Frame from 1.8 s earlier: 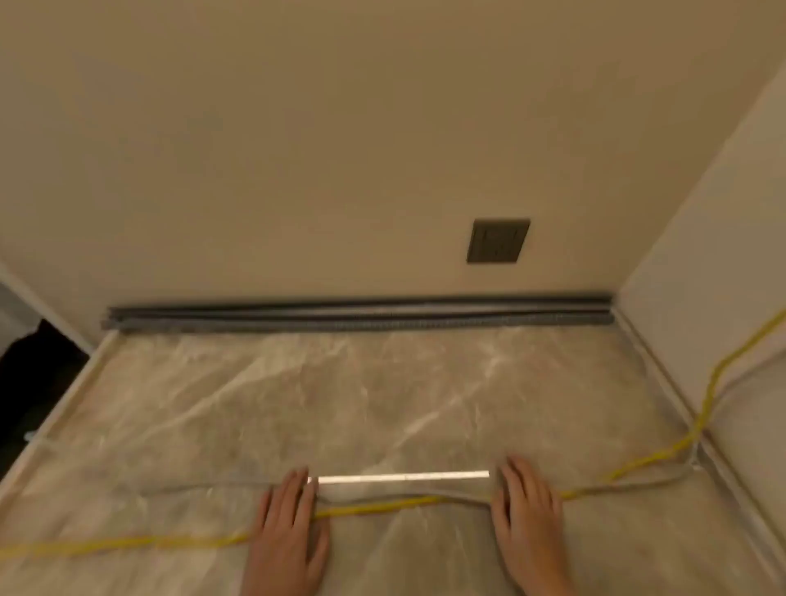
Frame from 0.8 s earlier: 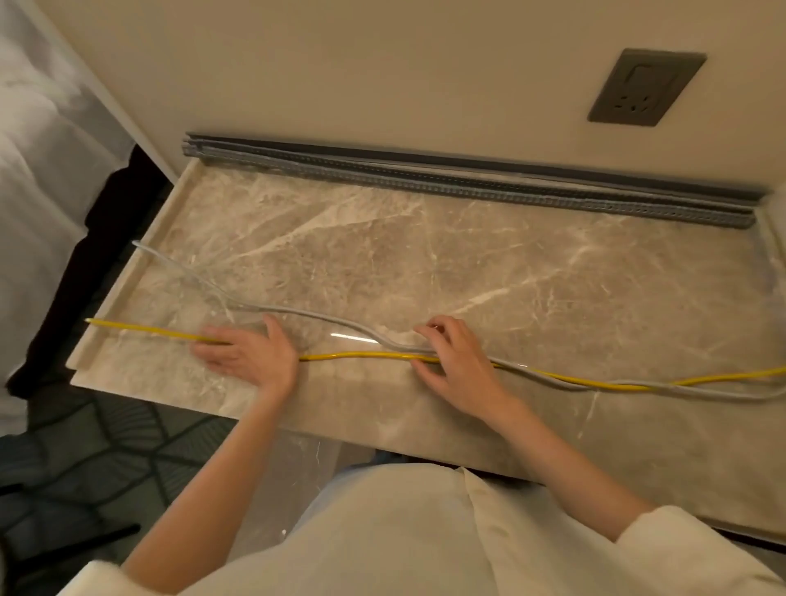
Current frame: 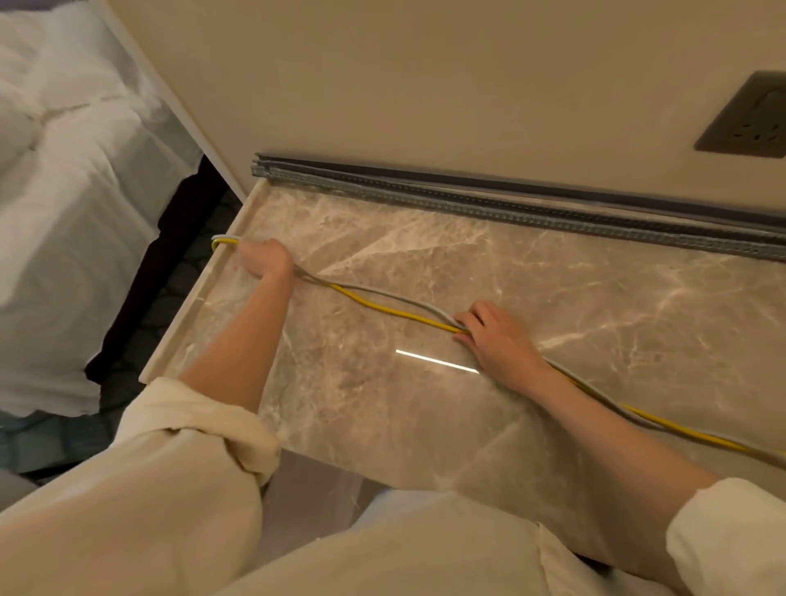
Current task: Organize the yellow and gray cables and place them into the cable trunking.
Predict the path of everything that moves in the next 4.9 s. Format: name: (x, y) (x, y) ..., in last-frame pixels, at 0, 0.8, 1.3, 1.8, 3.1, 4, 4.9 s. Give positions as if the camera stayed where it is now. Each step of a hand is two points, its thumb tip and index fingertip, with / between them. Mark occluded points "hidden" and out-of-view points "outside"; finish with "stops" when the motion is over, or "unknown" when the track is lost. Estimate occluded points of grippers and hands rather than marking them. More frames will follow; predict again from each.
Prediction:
yellow and gray cables: (461, 328) (488, 248) (532, 272) (577, 288) (624, 217) (632, 222) (645, 227)
left hand: (264, 246)/(253, 244) (305, 188)/(293, 185) (468, 263)/(463, 231) (539, 273)/(539, 265) (556, 204)/(562, 200) (597, 235)/(609, 209) (632, 223)/(630, 213)
right hand: (458, 337)/(463, 324) (482, 250)/(489, 241) (575, 299)/(586, 289) (661, 335)/(681, 331) (755, 240)/(759, 232) (757, 278)/(753, 245) (758, 262)/(756, 246)

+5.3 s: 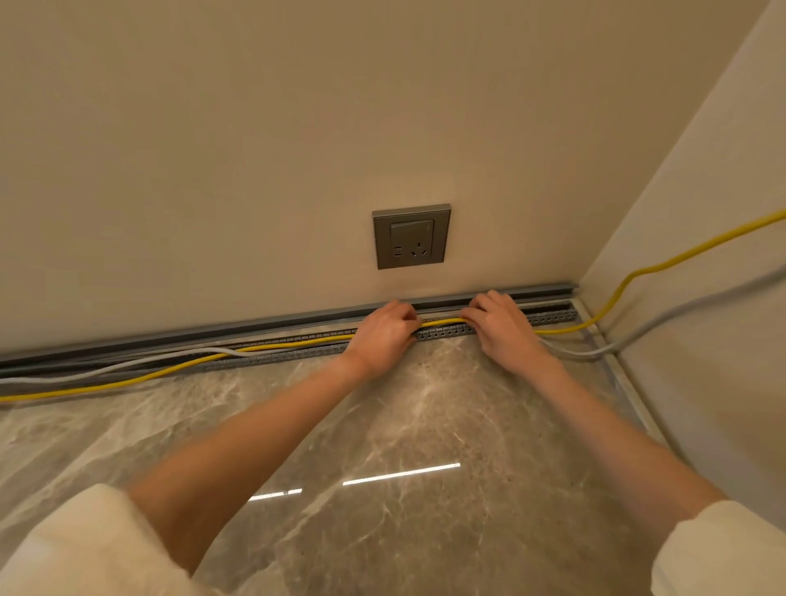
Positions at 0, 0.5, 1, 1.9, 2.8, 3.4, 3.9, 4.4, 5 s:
yellow and gray cables: (420, 324) (422, 327) (425, 326) (442, 323) (414, 334) (403, 343) (396, 349) stops
gray slotted cable trunking: (332, 347) (332, 347) (332, 347) (332, 347) (332, 347) (361, 364) (359, 373) (362, 368) (367, 368)
left hand: (416, 332)/(418, 319) (418, 329)/(419, 322) (412, 335)/(416, 325) (428, 347)/(439, 317) (453, 342)/(472, 319) (444, 352)/(470, 325) (439, 358)/(470, 330) stops
right hand: (473, 319)/(464, 312) (494, 337)/(496, 315) (544, 341)/(530, 323) (552, 341)/(542, 303) (562, 344)/(542, 312) (584, 329)/(570, 309) (592, 325)/(587, 326) (596, 318)/(588, 319) (597, 317)/(584, 315)

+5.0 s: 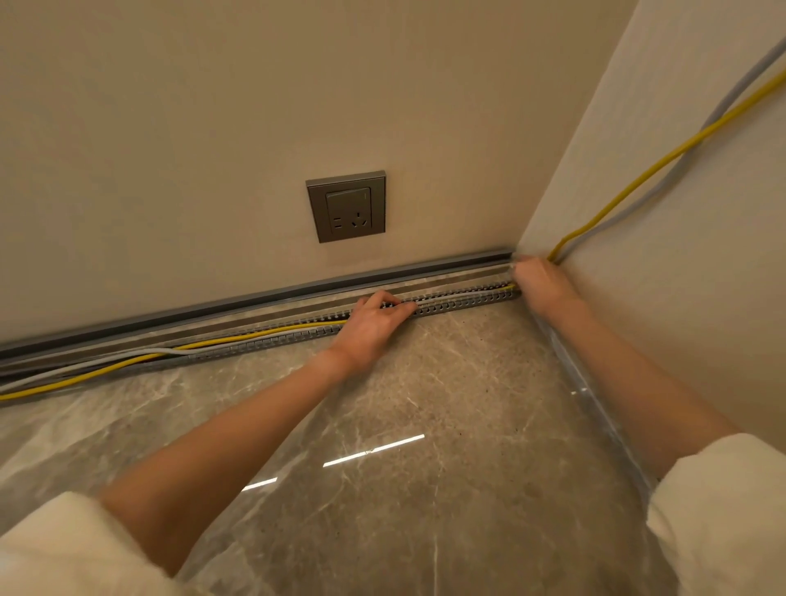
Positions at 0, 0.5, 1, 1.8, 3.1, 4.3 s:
yellow and gray cables: (341, 323) (358, 314) (305, 317) (313, 322) (296, 328) (254, 344)
gray slotted cable trunking: (307, 334) (275, 342) (236, 348) (235, 349) (223, 351) (199, 358)
left hand: (386, 331)/(414, 298) (328, 334)/(344, 306) (143, 388)/(149, 360) (8, 396)/(16, 382) outside outside
right hand: (532, 278)/(521, 277) (454, 317)/(450, 302) (295, 367)/(286, 348) (159, 371)/(131, 338) (79, 379)/(72, 370) outside

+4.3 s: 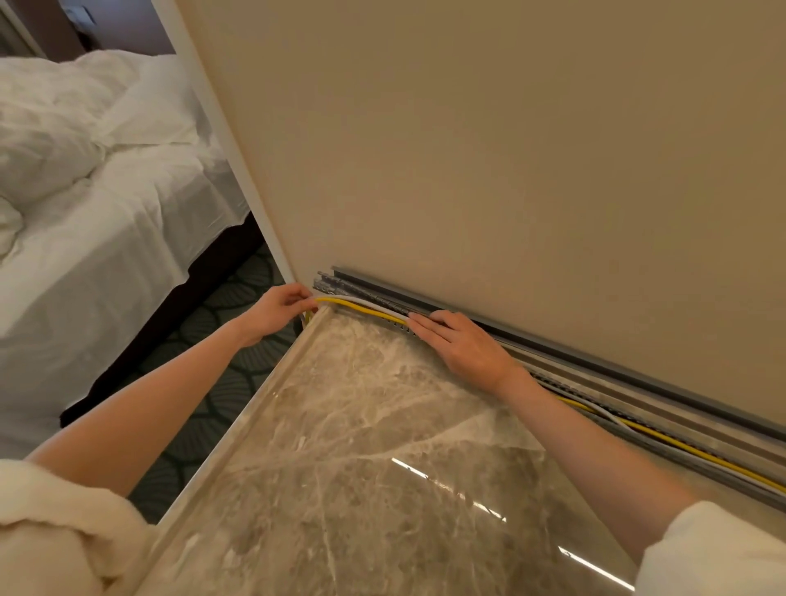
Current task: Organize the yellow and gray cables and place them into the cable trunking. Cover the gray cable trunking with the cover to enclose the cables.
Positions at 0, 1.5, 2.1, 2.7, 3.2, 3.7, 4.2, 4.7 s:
yellow and gray cables: (589, 407) (589, 407) (594, 409) (709, 473) outside stops
gray slotted cable trunking: (577, 408) (574, 407) (576, 406) (641, 431) (632, 429) stops
gray trunking cover: (583, 360) (583, 360) (583, 360) (583, 360) (615, 360) (612, 361) (591, 357) (573, 361)
left hand: (315, 304)/(317, 308) (313, 266)/(318, 272) (335, 300)/(342, 286) (384, 343)/(391, 305) (582, 397)/(605, 361) (700, 424)/(696, 406) (657, 419)/(692, 417) (610, 422)/(634, 403)
right hand: (447, 348)/(415, 320) (443, 343)/(420, 319) (437, 353)/(428, 329) (586, 410)/(582, 372) outside outside outside outside

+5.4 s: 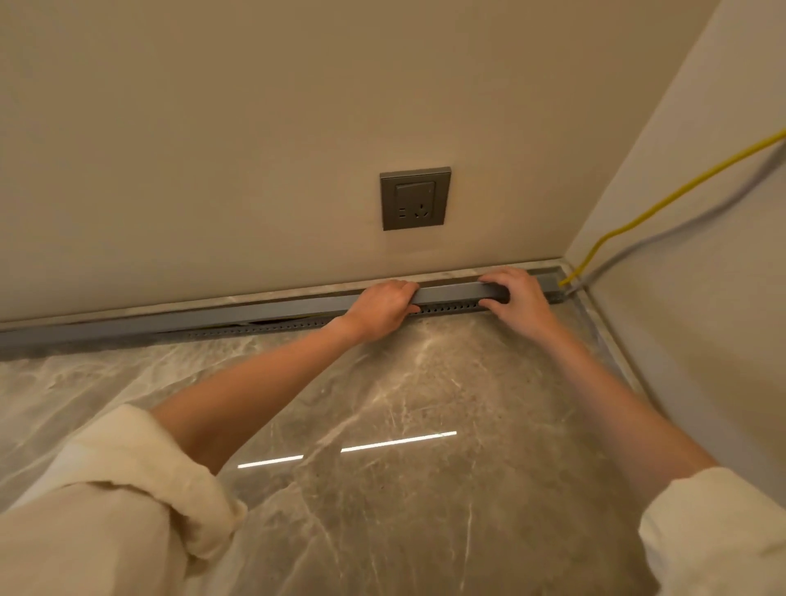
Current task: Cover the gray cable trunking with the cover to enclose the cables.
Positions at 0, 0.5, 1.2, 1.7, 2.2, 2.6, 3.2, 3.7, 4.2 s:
yellow and gray cables: (577, 273) (575, 278) (581, 282) (589, 288) (329, 327) stops
gray slotted cable trunking: (319, 323) (319, 323) (336, 328) (335, 324) (306, 317) (379, 320) (384, 317) (341, 305) (327, 306)
gray trunking cover: (313, 306) (325, 309) (338, 310) (336, 308) (330, 298) (326, 295) (337, 301) (341, 294) (333, 295)
left hand: (417, 305)/(412, 293) (438, 307)/(438, 290) (470, 308)/(468, 292) (473, 307)/(470, 294) (467, 297)/(461, 289) (479, 295)/(466, 293) (488, 299)/(472, 303) (491, 285)/(486, 280) (490, 287)/(477, 291)
right hand: (480, 302)/(481, 280) (567, 289)/(576, 286) (573, 284)/(573, 290) (589, 289)/(589, 294) (590, 275)/(546, 268) (591, 290)/(553, 266) (591, 287)/(559, 275) (609, 284)/(575, 274) (578, 278)/(576, 282)

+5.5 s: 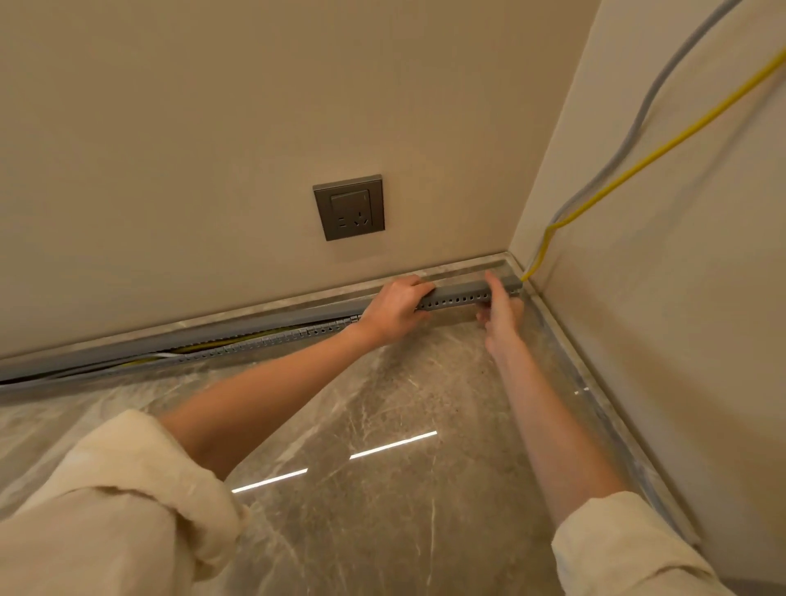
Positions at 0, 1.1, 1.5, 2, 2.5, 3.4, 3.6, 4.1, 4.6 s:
gray slotted cable trunking: (301, 334) (259, 359) (231, 367) (183, 371) (154, 367) (166, 372) (167, 370) (148, 359) (118, 374)
gray trunking cover: (295, 317) (256, 341) (225, 349) (177, 355) (149, 355) (148, 360) (146, 360) (144, 350) (118, 364)
left hand: (427, 313)/(427, 292) (209, 368)/(201, 332) (21, 408)/(17, 373) outside outside outside outside outside outside
right hand: (484, 273)/(488, 284) (347, 320)/(369, 302) (162, 353)/(160, 347) outside/(9, 358) outside/(7, 376) outside outside outside outside

